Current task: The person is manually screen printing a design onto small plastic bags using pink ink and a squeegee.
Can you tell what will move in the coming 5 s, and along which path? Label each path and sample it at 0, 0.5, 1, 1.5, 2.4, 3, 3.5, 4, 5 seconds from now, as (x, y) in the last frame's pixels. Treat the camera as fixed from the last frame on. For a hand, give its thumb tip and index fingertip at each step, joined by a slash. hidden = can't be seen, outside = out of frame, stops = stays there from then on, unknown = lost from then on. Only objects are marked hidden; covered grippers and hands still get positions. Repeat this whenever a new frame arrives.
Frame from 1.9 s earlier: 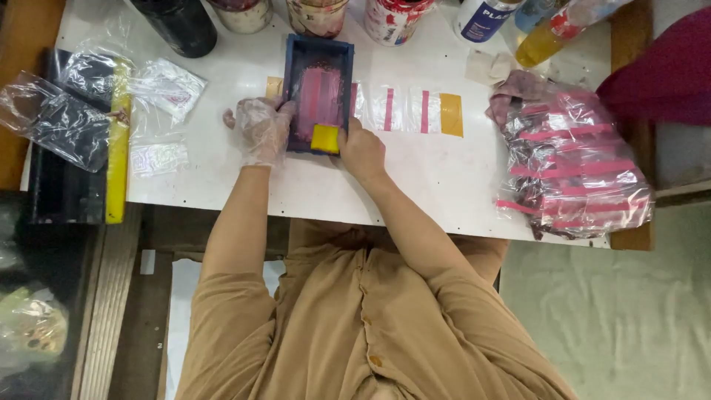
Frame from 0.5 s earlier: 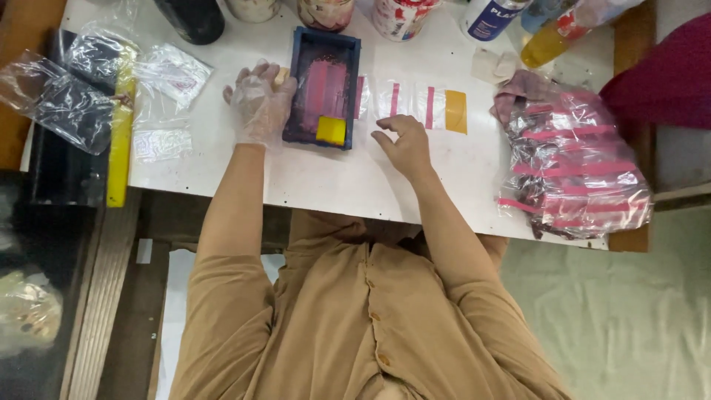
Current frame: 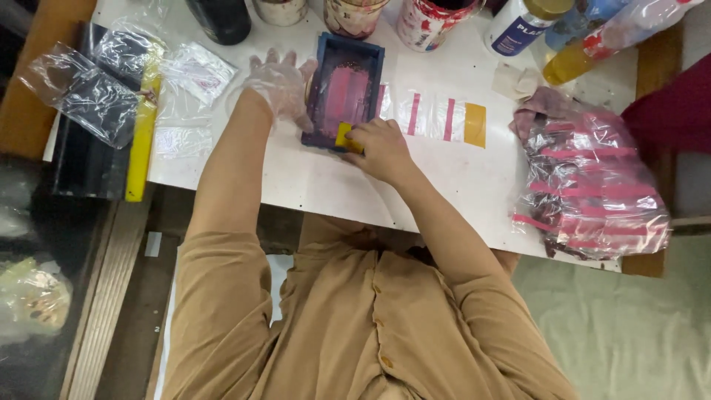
small yellow squeegee: (347, 137) (345, 135) (345, 115) (341, 114) (360, 86) (348, 83) (352, 90) (355, 78) (364, 81)
right hand: (345, 156)/(350, 143) (342, 152)/(344, 134) (349, 113)/(349, 115) (346, 111)/(339, 116) (365, 82)/(360, 76) (365, 84)/(353, 79) (368, 90)/(359, 88) (361, 74)/(359, 59) (376, 73)/(366, 68)

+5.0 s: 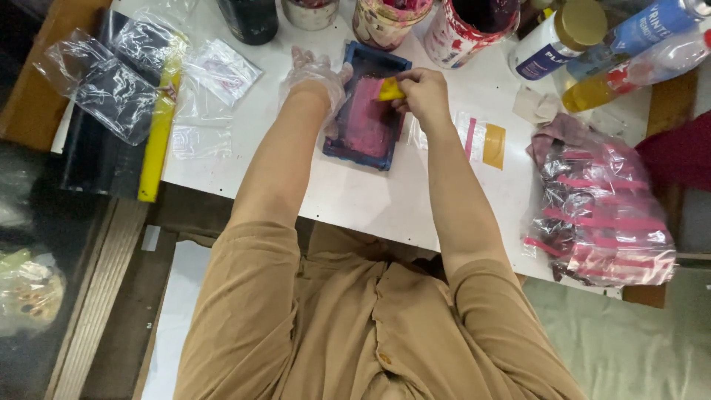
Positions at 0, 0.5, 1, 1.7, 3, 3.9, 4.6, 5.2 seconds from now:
small yellow squeegee: (390, 90) (376, 88) (389, 89) (367, 96) (374, 81) (374, 89) (364, 112) (371, 83)
right hand: (404, 83)/(394, 77) (385, 91)/(385, 83) (402, 75)/(400, 75) (378, 110)/(371, 100) (388, 85)/(382, 87) (388, 96)/(378, 88) (368, 115)/(367, 121) (386, 89)/(377, 87)

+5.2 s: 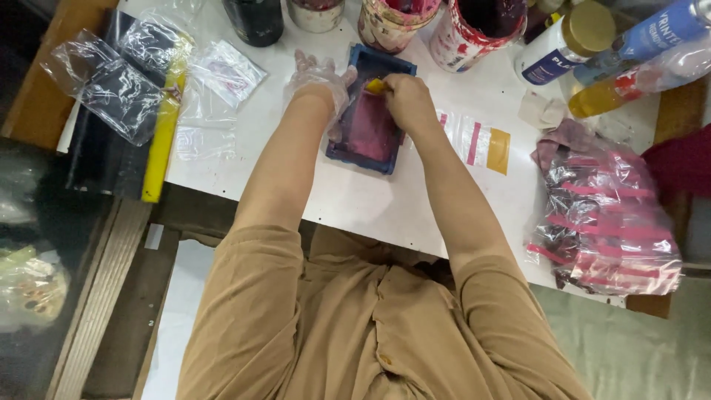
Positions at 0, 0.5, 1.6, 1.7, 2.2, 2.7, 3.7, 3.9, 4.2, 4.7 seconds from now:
small yellow squeegee: (377, 86) (364, 113) (368, 129) (365, 140) (380, 90) (375, 95) (376, 89) (364, 115) (358, 141) (375, 85)
right hand: (391, 92)/(382, 90) (375, 124)/(364, 119) (375, 137)/(372, 133) (378, 148)/(376, 148) (390, 93)/(386, 89) (383, 103)/(376, 92) (390, 97)/(381, 94) (379, 126)/(370, 122) (372, 144)/(368, 147) (393, 93)/(383, 94)

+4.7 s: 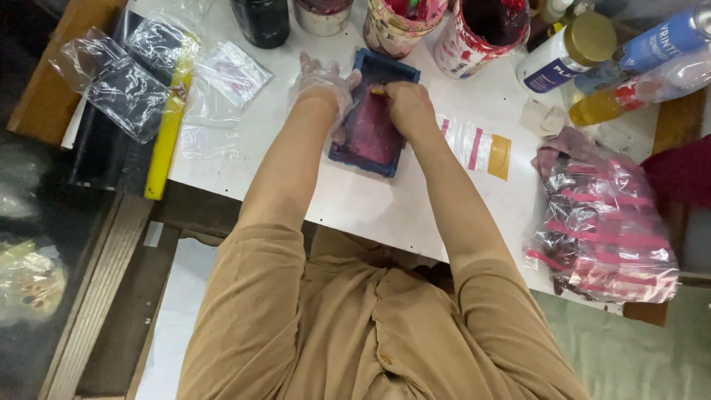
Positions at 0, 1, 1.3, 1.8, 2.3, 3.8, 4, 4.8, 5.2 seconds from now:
blue screen printing frame: (374, 112) (373, 111) (379, 111) (374, 108) (374, 107) (302, 129) (309, 139) (287, 129) (285, 136)
small yellow squeegee: (379, 90) (377, 168) (289, 195) stops
left hand: (340, 142)/(359, 76) (329, 93)/(318, 104) (363, 96)/(335, 108) (338, 99)/(335, 110) (351, 104)/(338, 109) (265, 118)/(246, 105) (275, 131)/(259, 118) (252, 124)/(240, 129) (257, 94)/(238, 106)
right hand: (396, 98)/(386, 99) (387, 178)/(381, 159) (426, 165)/(435, 149) (407, 159)/(421, 138) (407, 161)/(422, 138) (415, 157)/(427, 142) (416, 156)/(428, 142) (414, 158)/(424, 143) (512, 152)/(520, 142)

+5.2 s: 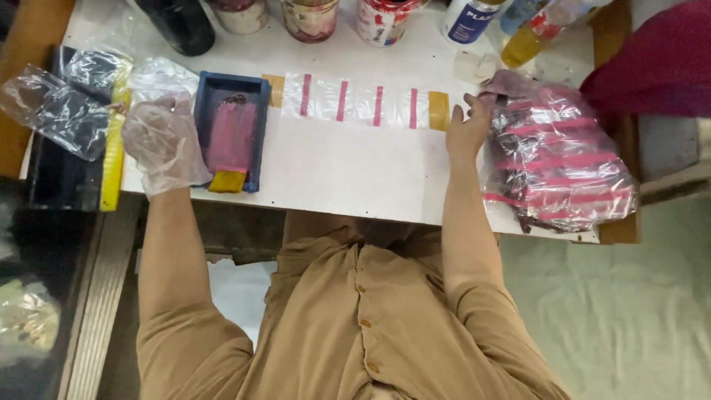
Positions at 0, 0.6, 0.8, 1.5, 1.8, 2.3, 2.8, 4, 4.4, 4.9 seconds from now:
clear plastic bag strip with pink stripes: (357, 103) (357, 103) (359, 100) (362, 94) (360, 96) (366, 87) (444, 91) (568, 173) hidden hidden
maroon cloth: (658, 67) (658, 67) (658, 67) (658, 67) (658, 67) (658, 67) (658, 67) (658, 67) (658, 67) (697, 57)
left hand: (188, 95)/(175, 110) (329, 102)/(326, 105) (315, 105)/(317, 108) (323, 114)/(326, 120) (327, 116)/(330, 123) (354, 114)/(394, 130) (358, 73)/(400, 69) (480, 46)/(505, 34) (448, 34)/(490, 35) (407, 24)/(461, 27)
right hand: (456, 107)/(461, 96) (437, 108)/(443, 97) (431, 97)/(435, 87) (433, 87)/(436, 86) (426, 93)/(441, 83) (434, 75)/(446, 58) (514, 111)/(526, 99) (620, 213)/(636, 215) (636, 155)/(611, 125) (633, 67)/(632, 79)

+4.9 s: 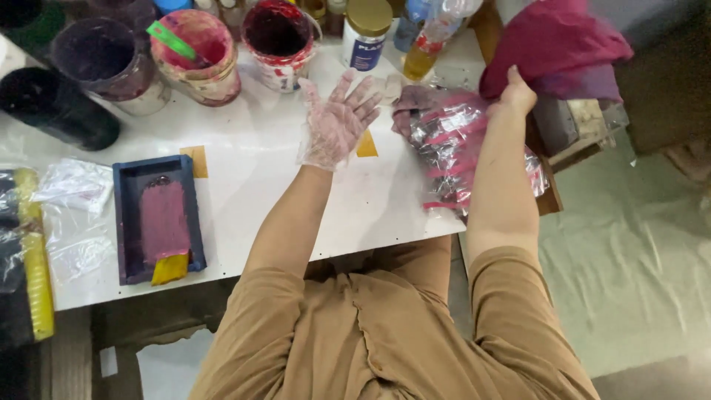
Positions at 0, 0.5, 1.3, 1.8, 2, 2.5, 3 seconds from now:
maroon cloth: (555, 50) (555, 42) (552, 54) (564, 54) (559, 53) (545, 69) (547, 66)
left hand: (301, 84)/(354, 70) (281, 101)/(328, 82) (429, 111)/(452, 71) (444, 99)/(497, 73) (423, 104)/(490, 79) (425, 86)/(449, 55) (486, 73)/(457, 33)
right hand: (512, 66)/(515, 73) (518, 45)/(515, 56) (504, 87)/(515, 83) (505, 94)/(485, 96) (506, 77)/(503, 69) (467, 112)/(464, 108) (472, 102)/(474, 96)

